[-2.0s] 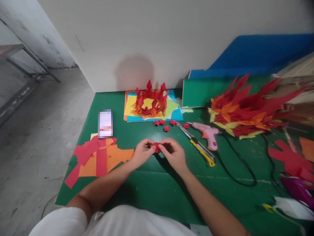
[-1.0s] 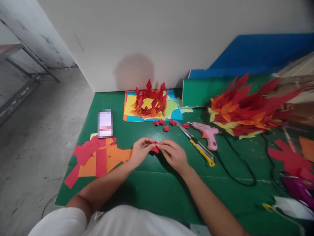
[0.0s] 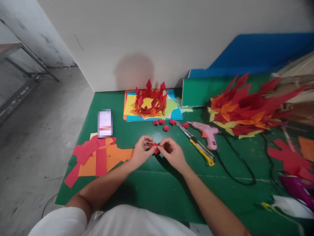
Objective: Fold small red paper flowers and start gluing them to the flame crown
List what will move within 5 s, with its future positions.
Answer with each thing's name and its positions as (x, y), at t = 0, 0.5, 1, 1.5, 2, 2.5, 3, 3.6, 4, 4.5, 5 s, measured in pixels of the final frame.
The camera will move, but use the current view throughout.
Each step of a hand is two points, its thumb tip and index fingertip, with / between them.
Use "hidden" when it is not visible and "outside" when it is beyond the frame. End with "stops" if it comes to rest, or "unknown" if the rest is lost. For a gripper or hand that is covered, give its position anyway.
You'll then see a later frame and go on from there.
small red paper flower: (156, 149) (155, 149) (156, 151) (157, 151) (157, 148) (160, 151) (160, 154) (159, 154) (160, 153) (160, 151) (159, 151)
left hand: (158, 147)/(151, 141) (159, 150)/(152, 144) (158, 147)/(150, 142) (158, 147)/(153, 142) (158, 147)/(157, 145) (158, 148)/(156, 147) (158, 151)/(158, 151) (157, 150)/(156, 152) (159, 151)/(158, 150) (159, 150)/(156, 147) (159, 151)/(155, 148)
right hand: (158, 146)/(161, 146) (158, 146)/(159, 149) (160, 147)/(156, 147) (162, 148)/(156, 148) (159, 145)/(160, 147) (161, 147)/(159, 147) (160, 151)/(159, 149) (161, 151)/(162, 152) (161, 152)/(163, 152) (160, 149)/(161, 149) (160, 149)/(161, 150)

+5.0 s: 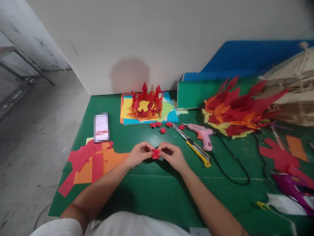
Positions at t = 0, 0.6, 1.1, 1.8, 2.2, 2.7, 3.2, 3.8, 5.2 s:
small red paper flower: (156, 153) (157, 153) (155, 153) (149, 143) (150, 146) (151, 146) (149, 144) (153, 147) (155, 154)
left hand: (156, 154)/(153, 151) (157, 151)/(153, 151) (156, 152)/(153, 154) (149, 143)/(147, 146) (152, 146)/(148, 149) (151, 147)/(147, 151) (150, 146)/(146, 149) (155, 149)/(150, 150) (156, 152)/(152, 151)
right hand: (157, 152)/(158, 152) (157, 151)/(158, 152) (157, 153)/(158, 154) (154, 150)/(156, 146) (155, 149)/(154, 151) (155, 148)/(155, 151) (154, 151)/(151, 150) (166, 143)/(162, 145) (155, 153)/(156, 152)

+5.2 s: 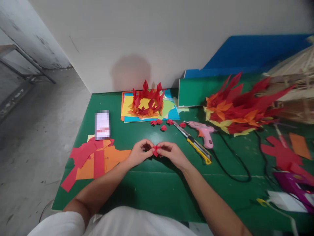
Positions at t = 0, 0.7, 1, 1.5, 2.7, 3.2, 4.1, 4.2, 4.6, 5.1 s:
small red paper flower: (156, 151) (156, 153) (156, 152) (157, 151) (151, 147) (154, 142) (154, 143) (154, 144) (153, 148) (151, 150)
left hand: (157, 149)/(152, 148) (157, 151)/(155, 150) (157, 150)/(154, 149) (156, 151)/(154, 151) (148, 148)/(147, 148) (153, 148)/(153, 146) (154, 146)/(156, 141) (154, 145)/(157, 143) (153, 144)/(156, 148) (152, 143)/(151, 151)
right hand: (156, 151)/(157, 150) (156, 153)/(158, 151) (158, 153)/(158, 151) (157, 151)/(157, 150) (151, 150)/(151, 152) (156, 145)/(157, 146) (157, 147)/(156, 148) (157, 148)/(155, 148) (157, 151)/(154, 151) (153, 149)/(153, 151)

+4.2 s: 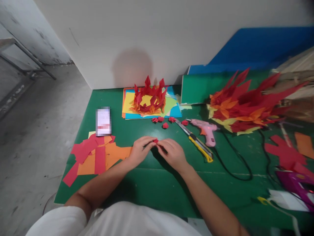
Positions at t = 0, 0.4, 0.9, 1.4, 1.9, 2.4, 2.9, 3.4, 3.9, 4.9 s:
small red paper flower: (155, 142) (154, 146) (152, 147) (151, 151) (156, 143) (154, 143) (154, 147) (153, 148) (157, 141) (156, 144)
left hand: (156, 143)/(158, 141) (154, 141)/(157, 145) (153, 140)/(152, 148) (156, 143)/(150, 153) (157, 142)/(157, 142) (157, 144)/(156, 141) (156, 142)/(159, 144) (155, 140)/(156, 145) (158, 145)/(158, 138) (154, 145)/(159, 139)
right hand: (158, 146)/(156, 146) (158, 149)/(155, 148) (154, 146)/(154, 148) (155, 154)/(152, 155) (159, 146)/(159, 148) (159, 145)/(158, 147) (158, 147)/(156, 150) (157, 146)/(157, 150) (162, 142)/(162, 146) (159, 144)/(159, 147)

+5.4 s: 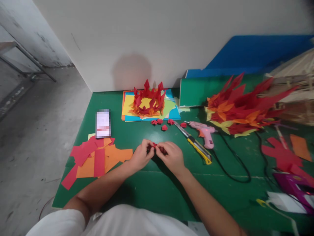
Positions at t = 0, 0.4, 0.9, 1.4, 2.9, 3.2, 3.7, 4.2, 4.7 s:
small red paper flower: (155, 146) (153, 147) (155, 146) (154, 147) (148, 141) stops
small paper flame crown: (148, 103) (148, 103) (148, 103) (148, 103) (148, 103) (147, 101) (137, 107) (137, 108) (139, 111)
pink hot glue gun: (204, 131) (204, 131) (204, 131) (204, 131) (204, 131) (204, 131) (204, 131) (204, 131) (201, 122)
left hand: (153, 148)/(152, 146) (152, 150)/(152, 148) (153, 148)/(154, 148) (153, 146)/(153, 146) (142, 133)/(140, 123) (148, 124)/(144, 119) (142, 119)/(139, 116) (141, 120)/(137, 118) (145, 123)/(143, 122)
right hand: (156, 146)/(157, 149) (156, 148)/(155, 152) (157, 147)/(156, 151) (157, 149)/(156, 151) (159, 109)/(154, 95) (160, 106)/(160, 89) (190, 119)/(200, 109) (201, 137)/(208, 135) (196, 133)/(199, 129)

